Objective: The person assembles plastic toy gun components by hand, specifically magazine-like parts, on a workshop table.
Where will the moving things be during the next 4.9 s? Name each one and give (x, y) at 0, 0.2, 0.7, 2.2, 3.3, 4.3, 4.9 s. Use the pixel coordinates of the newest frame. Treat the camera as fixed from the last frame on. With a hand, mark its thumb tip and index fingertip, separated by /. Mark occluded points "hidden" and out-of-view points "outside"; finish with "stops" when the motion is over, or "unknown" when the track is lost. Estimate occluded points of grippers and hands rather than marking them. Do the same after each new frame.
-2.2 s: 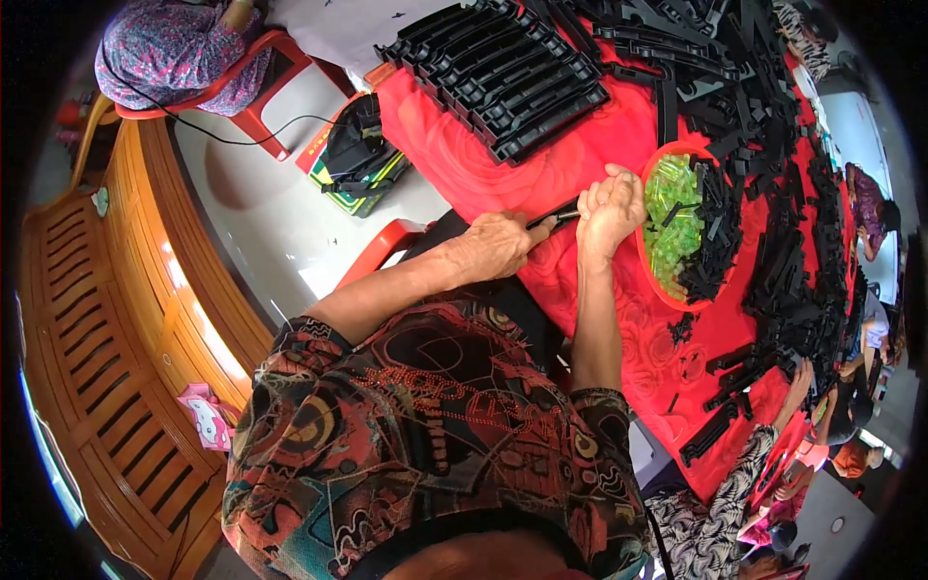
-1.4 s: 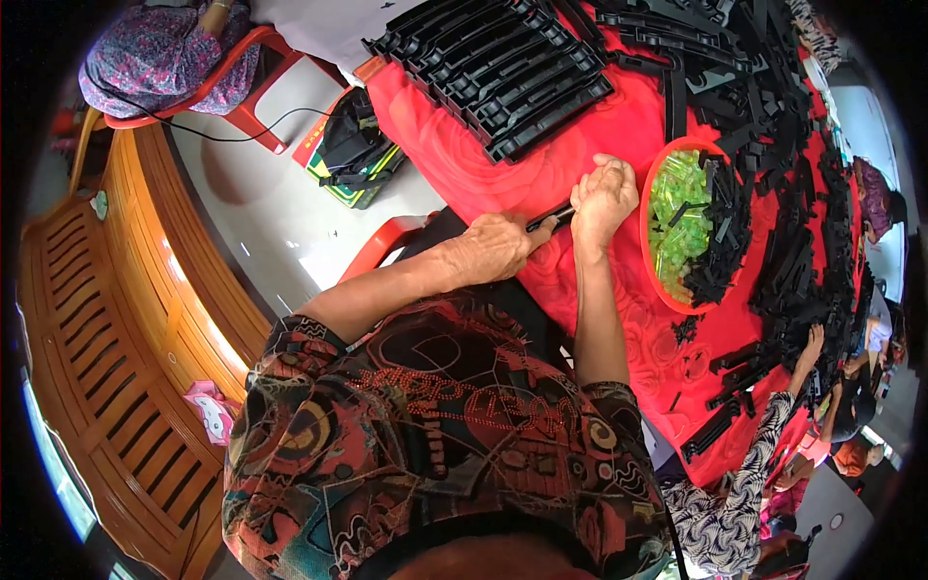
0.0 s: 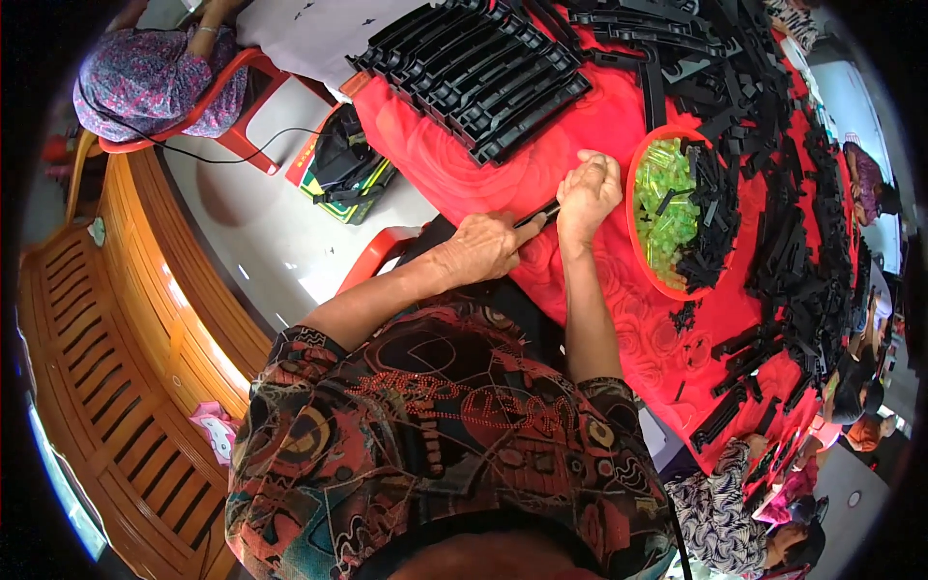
long black plastic housing: (538, 216) (542, 214) (553, 207) (511, 261) (511, 276) (538, 248) (588, 218)
left hand: (510, 250)/(539, 216) (512, 249)/(541, 212) (520, 253)/(514, 196) (540, 252)/(534, 237) (542, 178)/(552, 175) (520, 242)/(516, 226) (559, 241)/(560, 245)
right hand: (600, 159)/(583, 156) (609, 165)/(592, 162) (538, 221)/(560, 207) (507, 274)/(498, 265) (524, 285)/(517, 262) (558, 258)/(567, 236) (577, 234)/(595, 221)

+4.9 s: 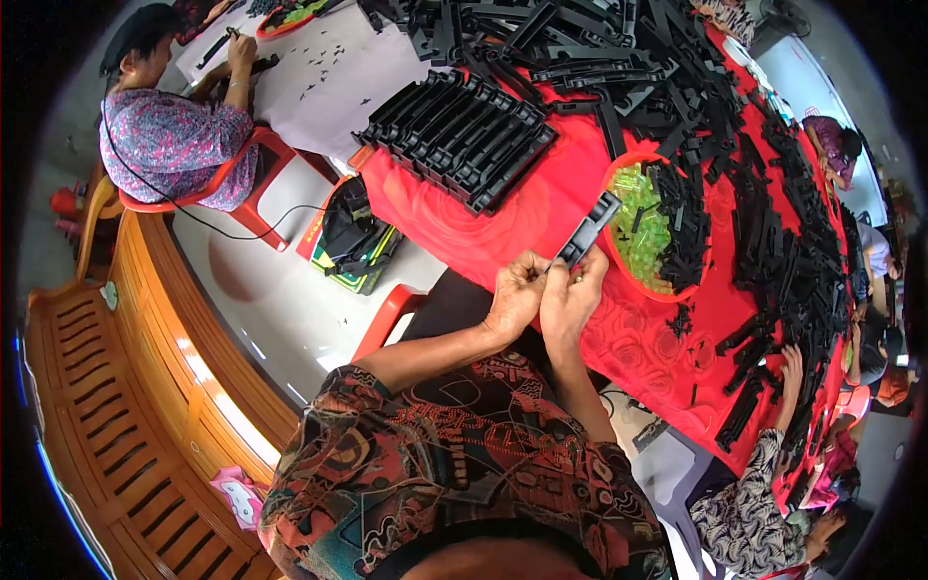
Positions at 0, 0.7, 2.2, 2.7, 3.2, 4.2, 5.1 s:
long black plastic housing: (574, 246) (580, 265) (525, 308) (528, 279) (539, 264) (567, 239) (534, 253)
left hand: (554, 271)/(555, 275) (547, 296)/(550, 264) (544, 231)/(543, 248) (505, 178)/(518, 193) (491, 159)/(537, 171) (562, 274)/(555, 233) (533, 273)/(531, 257)
right hand: (567, 261)/(581, 247) (583, 258)/(585, 259) (523, 300)/(523, 284) (544, 311)/(545, 302) (565, 301)/(565, 295) (561, 283)/(574, 278) (640, 262)/(625, 251)

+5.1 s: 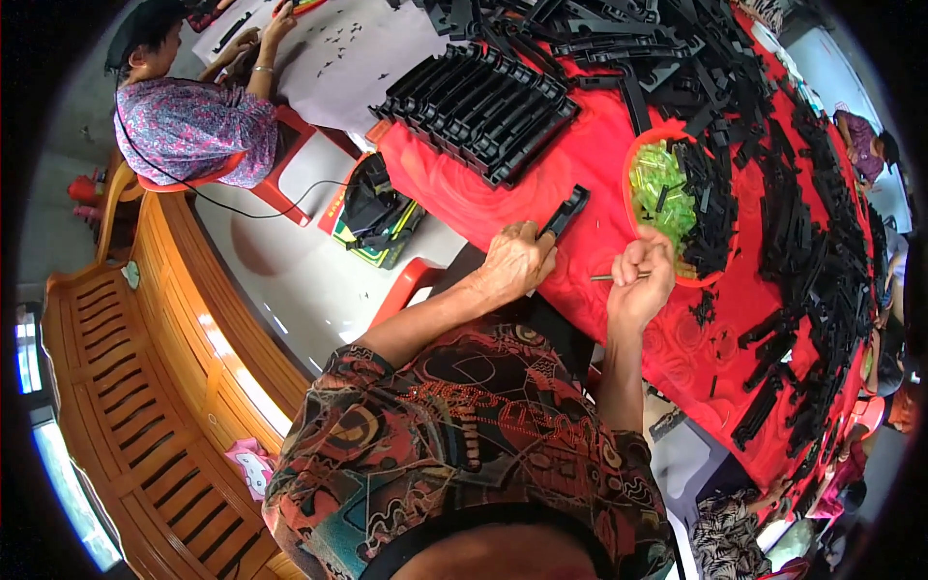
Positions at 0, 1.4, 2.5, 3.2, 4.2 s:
long black plastic housing: (552, 231) (550, 243) (453, 119) (421, 76) hidden
thin metal hand tool: (615, 277) (567, 230) hidden hidden hidden
left hand: (551, 252)/(550, 235) (539, 275)/(550, 242) (439, 166)/(444, 134) (428, 85)/(422, 83) (557, 260)/(570, 251)
right hand: (662, 244)/(646, 231) (601, 184)/(586, 181) (611, 227)/(607, 217) (598, 230)/(591, 223) (729, 298)/(728, 296)

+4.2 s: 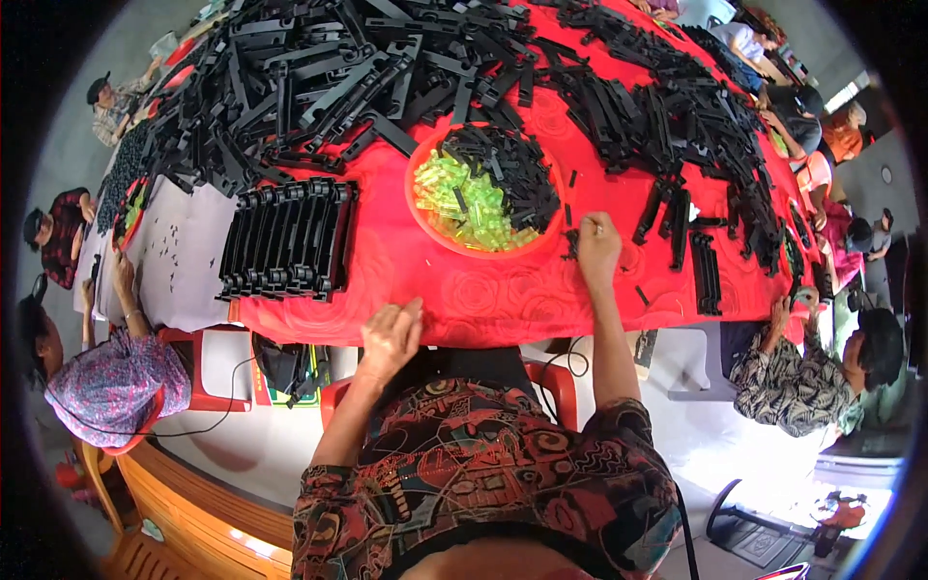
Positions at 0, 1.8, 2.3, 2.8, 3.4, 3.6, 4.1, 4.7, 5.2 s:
long black plastic housing: hidden (399, 223) (382, 267) (384, 286) (383, 290) (385, 299) stops
small translucent green insert: hidden hidden hidden hidden (417, 239) (392, 281) (395, 297) stops
left hand: (415, 315)/(417, 302) (420, 270)/(412, 246) (398, 299)/(374, 286) (394, 314)/(370, 297) (392, 335)/(373, 309) (393, 340)/(375, 313) (396, 336)/(378, 313) (399, 331)/(396, 306) (399, 329)/(395, 306)
right hand: (588, 219)/(587, 218) (474, 248)/(443, 269) (432, 315)/(432, 317) (439, 204)/(435, 194) (415, 231)/(416, 218) (393, 269)/(396, 263) (395, 283)/(399, 281) (402, 289)/(401, 284) (397, 298)/(401, 290)

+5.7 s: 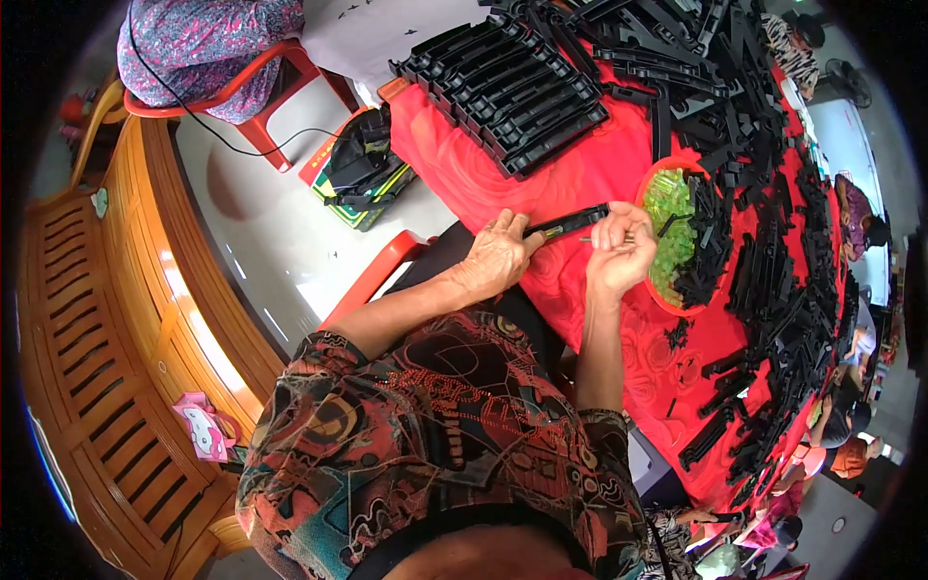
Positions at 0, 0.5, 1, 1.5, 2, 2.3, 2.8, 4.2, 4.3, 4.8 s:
thin metal hand tool: (597, 239) (568, 230) (560, 235) hidden hidden hidden (626, 270) hidden hidden hidden
small black plastic strip: hidden hidden hidden hidden hidden hidden (641, 238) (563, 234) (558, 235) (550, 235)
left hand: (525, 253)/(539, 236) (525, 256)/(541, 236) (524, 256)/(541, 238) (519, 256)/(534, 238) (522, 251)/(538, 234) (524, 249)/(539, 232) (594, 262)/(597, 257) (498, 266)/(517, 241) stops
right hand: (644, 222)/(618, 206) (607, 206)/(585, 197) (595, 203)/(574, 199) (576, 209)/(557, 205) (672, 214)/(683, 216) (666, 215)/(680, 220) (652, 222)/(649, 223) (578, 228)/(581, 229) (572, 228)/(574, 229) (564, 231)/(566, 232)

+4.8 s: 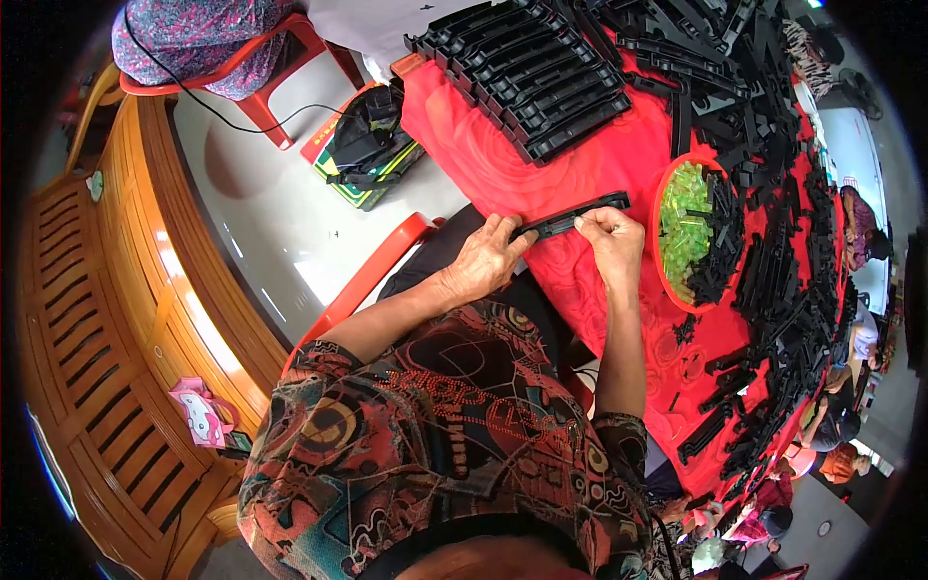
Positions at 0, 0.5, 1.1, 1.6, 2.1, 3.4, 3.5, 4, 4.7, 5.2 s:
left hand: (515, 255)/(533, 232) (516, 255)/(534, 233) (519, 256)/(546, 229) (523, 252)/(546, 233) (526, 257)/(545, 235) (530, 260)/(549, 238) (530, 258)/(548, 235) (529, 257)/(546, 236) (538, 256)/(534, 231) (534, 235)/(518, 231)
right hand: (580, 220)/(582, 221) (578, 219)/(581, 222) (579, 217)/(588, 223) (571, 223)/(586, 228) (559, 230)/(590, 222) (565, 231)/(594, 220) (565, 226)/(591, 218) stops

